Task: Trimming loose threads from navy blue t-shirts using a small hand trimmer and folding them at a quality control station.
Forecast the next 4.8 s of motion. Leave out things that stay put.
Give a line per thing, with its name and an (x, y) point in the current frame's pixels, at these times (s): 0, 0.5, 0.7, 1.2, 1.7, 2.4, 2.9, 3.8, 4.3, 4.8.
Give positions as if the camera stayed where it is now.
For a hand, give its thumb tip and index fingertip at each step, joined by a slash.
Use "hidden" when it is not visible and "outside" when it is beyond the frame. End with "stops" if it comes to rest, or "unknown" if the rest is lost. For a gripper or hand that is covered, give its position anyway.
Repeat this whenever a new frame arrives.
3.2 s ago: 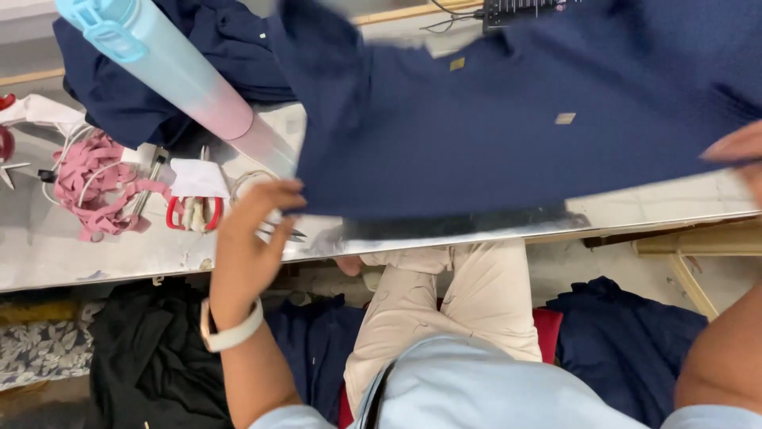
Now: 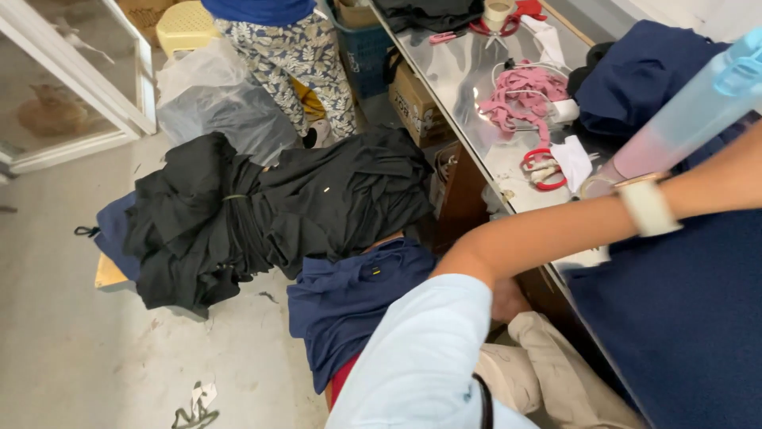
navy blue t-shirt: hidden (737, 288) outside (720, 409) (755, 411) (722, 409) (723, 410) (748, 404) (726, 399) (733, 393)
small black thread snips: (576, 215) (576, 215) (576, 215) (576, 215) (597, 204) (631, 187) outside outside outside outside

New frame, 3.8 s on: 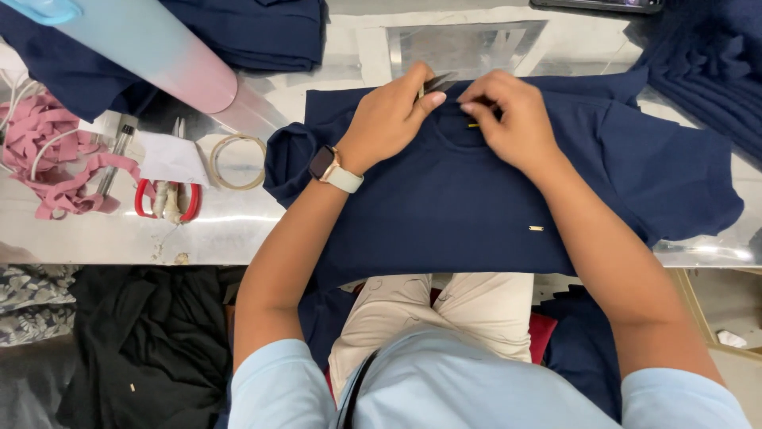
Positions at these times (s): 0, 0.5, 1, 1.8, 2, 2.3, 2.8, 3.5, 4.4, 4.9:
small black thread snips: (431, 86) (426, 91) (427, 94) (436, 106) (440, 107) (432, 101) (441, 109) (440, 108) (433, 92) (407, 80)
left hand: (439, 91)/(424, 93) (433, 96)/(417, 100) (434, 99)/(421, 100) (443, 112)/(432, 103) (444, 112)/(433, 103) (440, 106)/(432, 97) (442, 113)/(434, 103) (444, 112)/(434, 103) (442, 99)/(431, 93) (422, 101)/(409, 84)
right hand: (470, 100)/(466, 102) (451, 118)/(450, 111) (467, 104)/(468, 103) (475, 98)/(475, 104) (476, 98)/(474, 103) (467, 110)/(466, 111) (473, 99)/(472, 105) (475, 99)/(474, 106) (500, 76)/(498, 81) (530, 107)/(524, 90)

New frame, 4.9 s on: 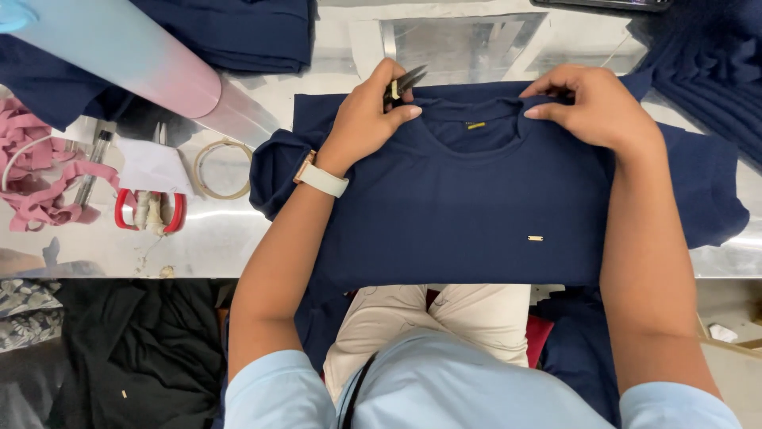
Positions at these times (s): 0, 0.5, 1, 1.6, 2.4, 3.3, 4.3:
navy blue t-shirt: (470, 193) (474, 190) (475, 189) (474, 190) (474, 189) (474, 190) (454, 193)
small black thread snips: (401, 85) (380, 76) (379, 72) (380, 73) (381, 74) (355, 60) (352, 96)
left hand: (417, 108)/(403, 91) (408, 98)/(389, 84) (411, 95)/(390, 81) (411, 95)/(390, 81) (411, 94)/(389, 82) (383, 66)/(367, 63) (357, 133)/(347, 109)
right hand: (530, 114)/(524, 96) (553, 110)/(546, 94) (558, 101)/(549, 84) (556, 100)/(551, 82) (555, 98)/(550, 84) (557, 99)/(552, 88) (426, 144)/(440, 74)

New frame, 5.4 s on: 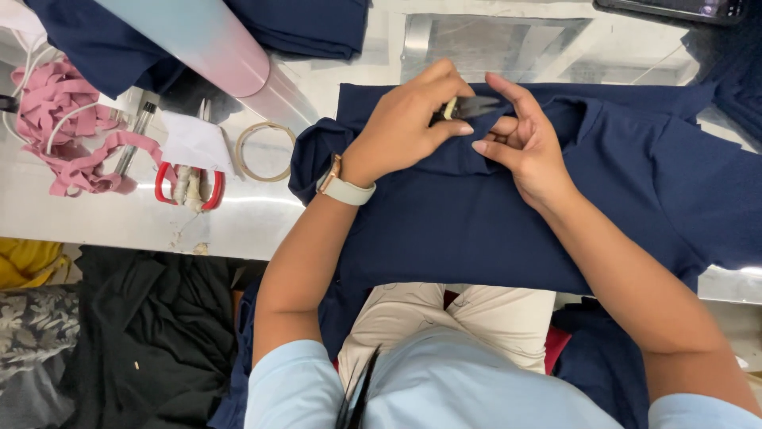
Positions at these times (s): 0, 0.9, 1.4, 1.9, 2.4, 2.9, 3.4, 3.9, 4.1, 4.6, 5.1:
navy blue t-shirt: (500, 194) (502, 194) (494, 195) (493, 195) (519, 203) (524, 206) (531, 203) stops
small black thread snips: (464, 107) (448, 109) (403, 104) (400, 117) (548, 106) (528, 120) (539, 121) (572, 167) (570, 155) (572, 142) (548, 123)
left hand: (471, 118)/(465, 107) (458, 120)/(448, 104) (404, 133)/(401, 100) (387, 134)/(382, 107) (539, 129)/(527, 106) (550, 124)/(547, 121) (554, 127)/(552, 126) (573, 162)/(600, 147) (578, 159)/(591, 154) (583, 157)/(579, 154) (580, 141)/(569, 137)
right hand: (474, 143)/(489, 77) (475, 143)/(488, 77) (478, 141)/(492, 73) (500, 121)/(513, 71) (593, 135)/(602, 112) (578, 153)/(586, 124) (595, 149)/(601, 120) (600, 150)/(612, 105) (596, 157)/(610, 106) (585, 159)/(599, 112) (590, 158)/(601, 112)

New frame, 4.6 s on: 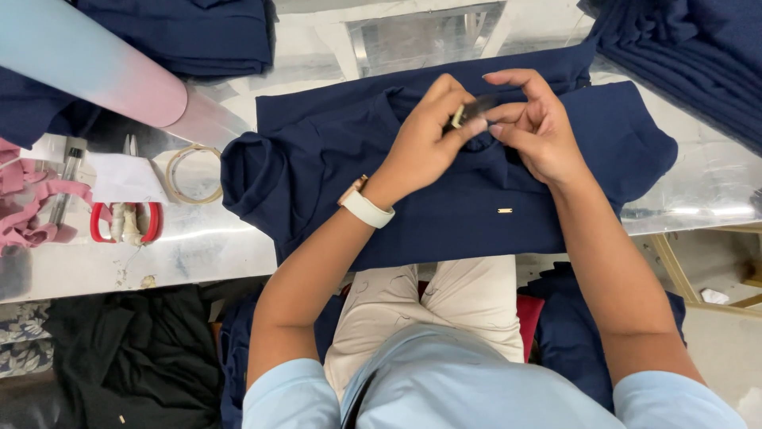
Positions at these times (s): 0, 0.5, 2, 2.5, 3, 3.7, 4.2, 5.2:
small black thread snips: (468, 112) (439, 98) (469, 137) (448, 115) (415, 101) (429, 116) (450, 110) (462, 121)
left hand: (480, 123)/(478, 122) (468, 108)/(463, 107) (452, 114)/(468, 123) (440, 114)/(454, 111) (443, 97)/(438, 105) (459, 110)/(456, 120) (453, 108)/(453, 111) (474, 131)/(455, 115)
right hand: (490, 126)/(491, 81) (494, 125)/(494, 81) (473, 132)/(477, 138) (469, 137)/(472, 147) (466, 138)/(466, 146) (466, 133)/(468, 142) (465, 129)/(465, 118) (496, 95)/(498, 108)

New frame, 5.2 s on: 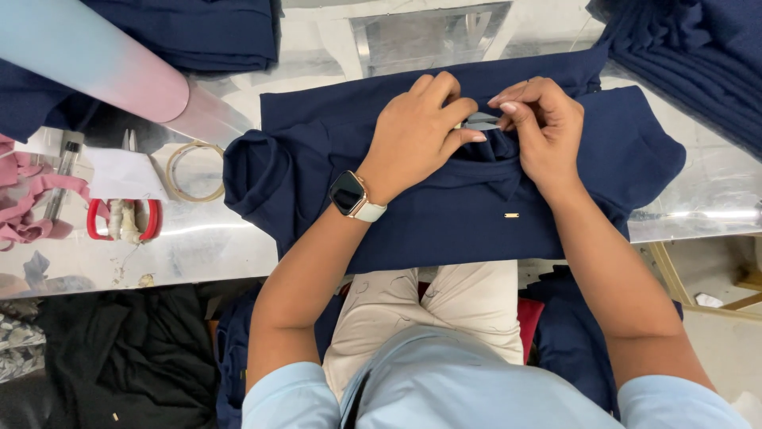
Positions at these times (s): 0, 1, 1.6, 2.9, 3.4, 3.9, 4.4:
navy blue t-shirt: (461, 176) (454, 176) (449, 181) (436, 225) (443, 236) (449, 281) (501, 260)
small black thread snips: (472, 123) (368, 123) (342, 110) (406, 178) (441, 184) (425, 282) (356, 164)
left hand: (484, 133)/(465, 116) (376, 155)/(368, 133) (372, 147)/(351, 128) (389, 176)/(400, 178) (397, 187)/(429, 184) (401, 251)/(433, 236) (406, 125)/(423, 130)
right hand: (508, 97)/(509, 110) (541, 110)/(541, 99) (521, 108)/(535, 96) (542, 233)/(504, 210) (517, 264)/(498, 248) (496, 316)/(513, 260) (749, 319)/outside

